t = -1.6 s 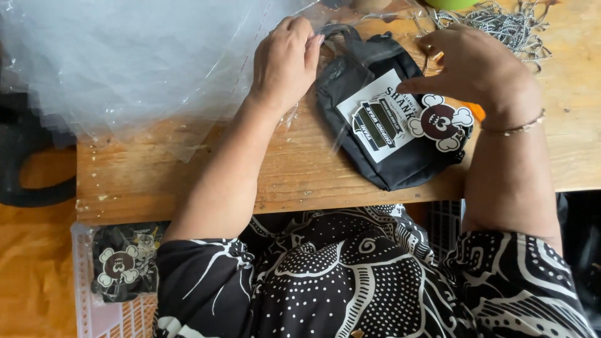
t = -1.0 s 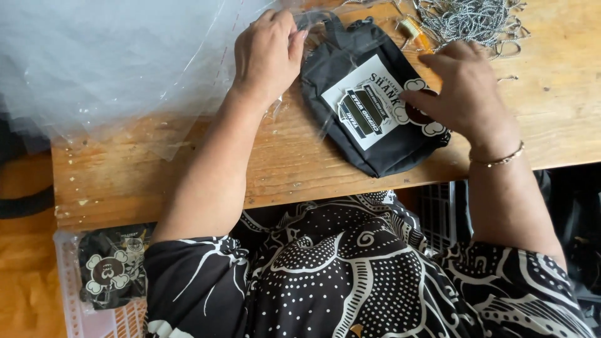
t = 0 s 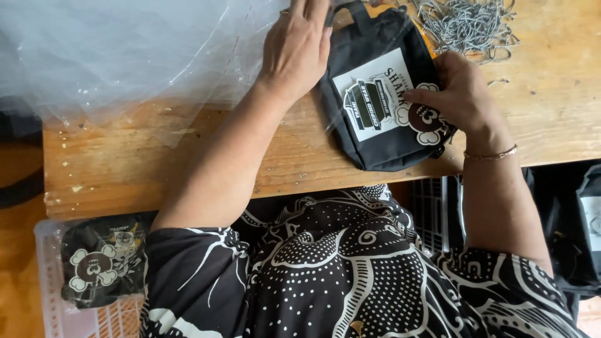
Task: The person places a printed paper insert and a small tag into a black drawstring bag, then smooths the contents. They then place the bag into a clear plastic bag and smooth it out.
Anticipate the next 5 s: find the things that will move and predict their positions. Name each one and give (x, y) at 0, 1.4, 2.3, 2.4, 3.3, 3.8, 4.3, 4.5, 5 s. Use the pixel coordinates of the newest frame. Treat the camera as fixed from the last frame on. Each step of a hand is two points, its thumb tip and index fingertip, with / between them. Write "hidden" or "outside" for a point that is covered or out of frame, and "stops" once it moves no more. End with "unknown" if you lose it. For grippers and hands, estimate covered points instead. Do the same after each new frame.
black pouch with white label: (383, 91) (403, 121) (363, 68) (366, 70) (368, 86) (381, 85) (441, 106) (443, 110) (421, 114)
shield-shaped printed sticker: (367, 103) (405, 140) (360, 71) (361, 74) (359, 86) (375, 80) (429, 102) (430, 107) (406, 115)
skull and crossbones tag: (424, 115) (479, 142) (418, 100) (418, 103) (416, 125) (427, 125) (480, 143) (481, 146) (462, 147)
clear plastic bag: (291, 56) (290, 90) (282, 86) (286, 86) (285, 85) (279, 87) (287, 84) (290, 83) (297, 80)
left hand: (327, 26)/outside outside/(391, 4) outside outside (317, 3)/(367, 8) outside/(369, 29) (363, 94)/(347, 47) (337, 119)/(342, 71) (339, 77)/(340, 80)
right hand: (408, 97)/(422, 73) (467, 105)/(463, 64) (409, 68)/(415, 61) (408, 69)/(413, 67) (398, 82)/(388, 66) (411, 84)/(399, 56) (467, 104)/(458, 98) (470, 107)/(463, 104) (448, 107)/(441, 95)

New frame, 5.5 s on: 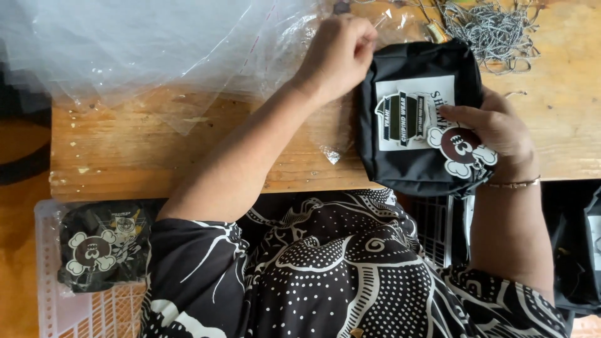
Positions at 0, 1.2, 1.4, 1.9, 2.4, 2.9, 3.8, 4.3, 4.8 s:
black pouch with white label: (421, 116) (396, 74) (397, 64) (393, 62) (400, 62) (393, 61) (395, 61) (389, 56) (387, 56)
shield-shaped printed sticker: (402, 117) (381, 69) (376, 56) (373, 49) (379, 52) (373, 51) (371, 52) (367, 46) (366, 47)
skull and crossbones tag: (460, 147) (410, 109) (402, 108) (385, 106) (387, 109) (382, 100) (379, 107) (379, 101) (383, 97)
clear plastic bag: (338, 80) (340, 62) (341, 55) (343, 56) (351, 56) (341, 62) (337, 51) (333, 49) (329, 50)
left hand: (370, 44)/(374, 53) (390, 40)/(364, 1) (385, 45)/(358, 7) (386, 66)/(358, 14) (370, 39)/(346, 6) (377, 89)/(349, 39) (356, 68)/(344, 52) (363, 83)/(348, 54) (343, 79)/(329, 66)
right hand: (443, 111)/(439, 98) (414, 66)/(425, 54) (419, 55)/(437, 43) (427, 48)/(451, 29) (384, 106)/(399, 67) (392, 73)/(406, 62) (403, 100)/(420, 54) (398, 90)/(421, 57) (400, 91)/(410, 74)

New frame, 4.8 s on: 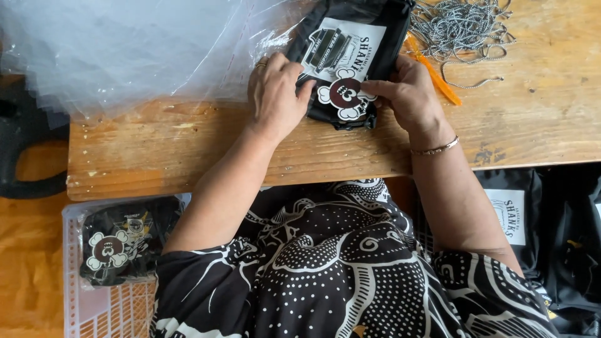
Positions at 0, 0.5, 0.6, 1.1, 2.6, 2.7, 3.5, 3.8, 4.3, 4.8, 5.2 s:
black pouch with white label: (347, 56) (347, 56) (347, 55) (344, 54) (359, 56) (346, 61) (343, 75) (374, 60) (422, 53) (512, 54) (426, 56)
shield-shaped printed sticker: (327, 50) (328, 50) (327, 49) (322, 47) (336, 47) (327, 48) (312, 60) (345, 59) (379, 58) (481, 32) (388, 59)
skull and crossbones tag: (347, 94) (348, 95) (348, 95) (341, 92) (359, 99) (360, 104) (361, 119) (394, 95) (457, 97) (565, 126) (494, 92)
clear plastic bag: (296, 56) (296, 56) (296, 57) (299, 58) (313, 57) (314, 59) (323, 74) (359, 67) (415, 68) (509, 89) (438, 79)
clear plastic bag: hidden hidden hidden hidden hidden hidden (210, 64) (200, 74) (199, 56) (203, 60) (214, 45)
left hand: (314, 82)/(300, 71) (316, 107)/(306, 90) (311, 105)/(306, 93) (321, 97)/(318, 103) (353, 86)/(341, 54) (367, 99)/(350, 51) (359, 69)/(346, 32) (297, 46)/(278, 36) (282, 39)/(260, 13) (272, 42)/(260, 27) outside
right hand: (361, 87)/(369, 70) (363, 86)/(372, 69) (362, 87)/(371, 70) (357, 86)/(369, 64) (365, 85)/(374, 55) (358, 91)/(365, 51) (370, 90)/(370, 72) (410, 65)/(408, 50) (470, 52)/(462, 28) (511, 31)/(495, 9) (487, 38)/(469, 6)

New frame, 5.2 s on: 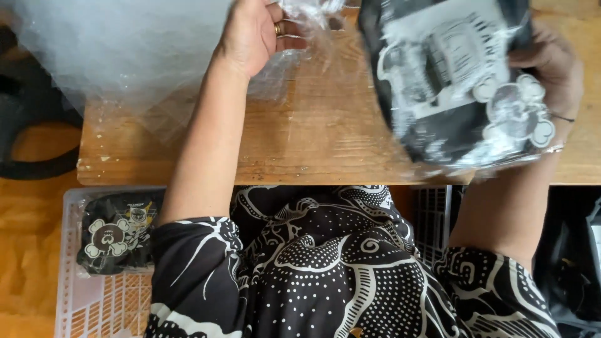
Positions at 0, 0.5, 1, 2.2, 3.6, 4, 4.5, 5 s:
black pouch with white label: (451, 70) (464, 50) (383, 78) (324, 73) (325, 64) (333, 65) (307, 56) (294, 48)
shield-shaped printed sticker: (413, 70) (429, 33) (355, 71) (295, 64) (306, 45) (313, 47) (286, 40) (272, 31)
skull and crossbones tag: (515, 111) (485, 95) (383, 125) (332, 136) (295, 104) (303, 107) (295, 100) (286, 91)
clear plastic bag: (460, 94) (453, 81) (382, 85) (343, 84) (347, 90) (350, 87) (333, 85) (319, 81)
clear plastic bag: (258, 42) (257, 60) (211, 53) stops
left hand: outside outside (367, 42)/outside (385, 98)/(371, 47) (360, 105)/(360, 101) (390, 95)/(386, 95) (398, 107)/(394, 95) (380, 82)/(365, 45)
right hand: (513, 59)/(498, 26) (517, 59)/(517, 52) (421, 86)/(412, 82) (378, 108)/(374, 114) (385, 135)/(386, 127) (381, 119)/(379, 111) (361, 107)/(364, 81) (346, 113)/(346, 109)

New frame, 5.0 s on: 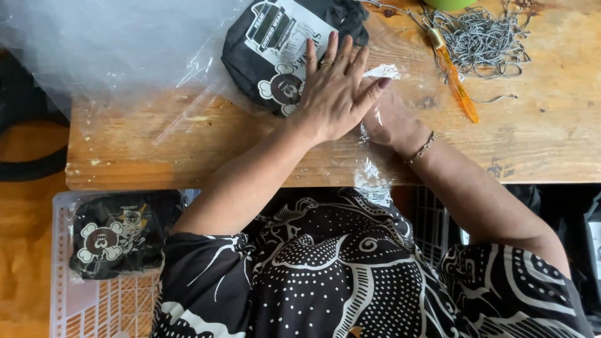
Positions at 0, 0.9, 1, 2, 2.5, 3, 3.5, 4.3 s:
clear plastic bag: (319, 80) (315, 75) (315, 76) (318, 68) (320, 61) stops
left hand: (384, 83)/(367, 43) (376, 99)/(360, 63) (374, 102)/(361, 64) (388, 132)/(365, 67) (390, 134)/(376, 76) (388, 137)/(375, 77) (358, 78)/(355, 45) (388, 120)/(372, 71)
right hand: (346, 113)/(347, 109) (409, 113)/(393, 96) (424, 105)/(408, 90) (352, 86)/(351, 49) (348, 81)/(346, 45) (351, 75)/(362, 36) (333, 108)/(348, 55) (388, 64)/(399, 41)

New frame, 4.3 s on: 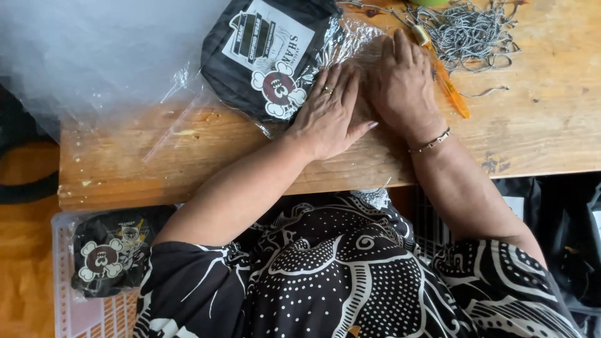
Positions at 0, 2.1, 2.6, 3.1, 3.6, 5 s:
black pouch with white label: (270, 49) (345, 100) (339, 97) stops
shield-shaped printed sticker: (252, 37) (363, 137) (359, 123) (351, 123) (342, 123) (350, 122)
skull and crossbones tag: (278, 89) (387, 67) (367, 72) (373, 67) (369, 59) (362, 65)
clear plastic bag: (305, 68) (342, 91) (336, 78) (335, 80) stops
left hand: (376, 123)/(357, 74) outside (276, 39)/(263, 33) (325, 74)/(321, 34) (333, 88)/(317, 49) (342, 91)/(319, 45)
right hand: (371, 66)/(382, 42) (400, 28)/(405, 11) (394, 16)/(398, 19) (304, 122)/(327, 59) (334, 111)/(348, 62) (348, 106)/(366, 55)

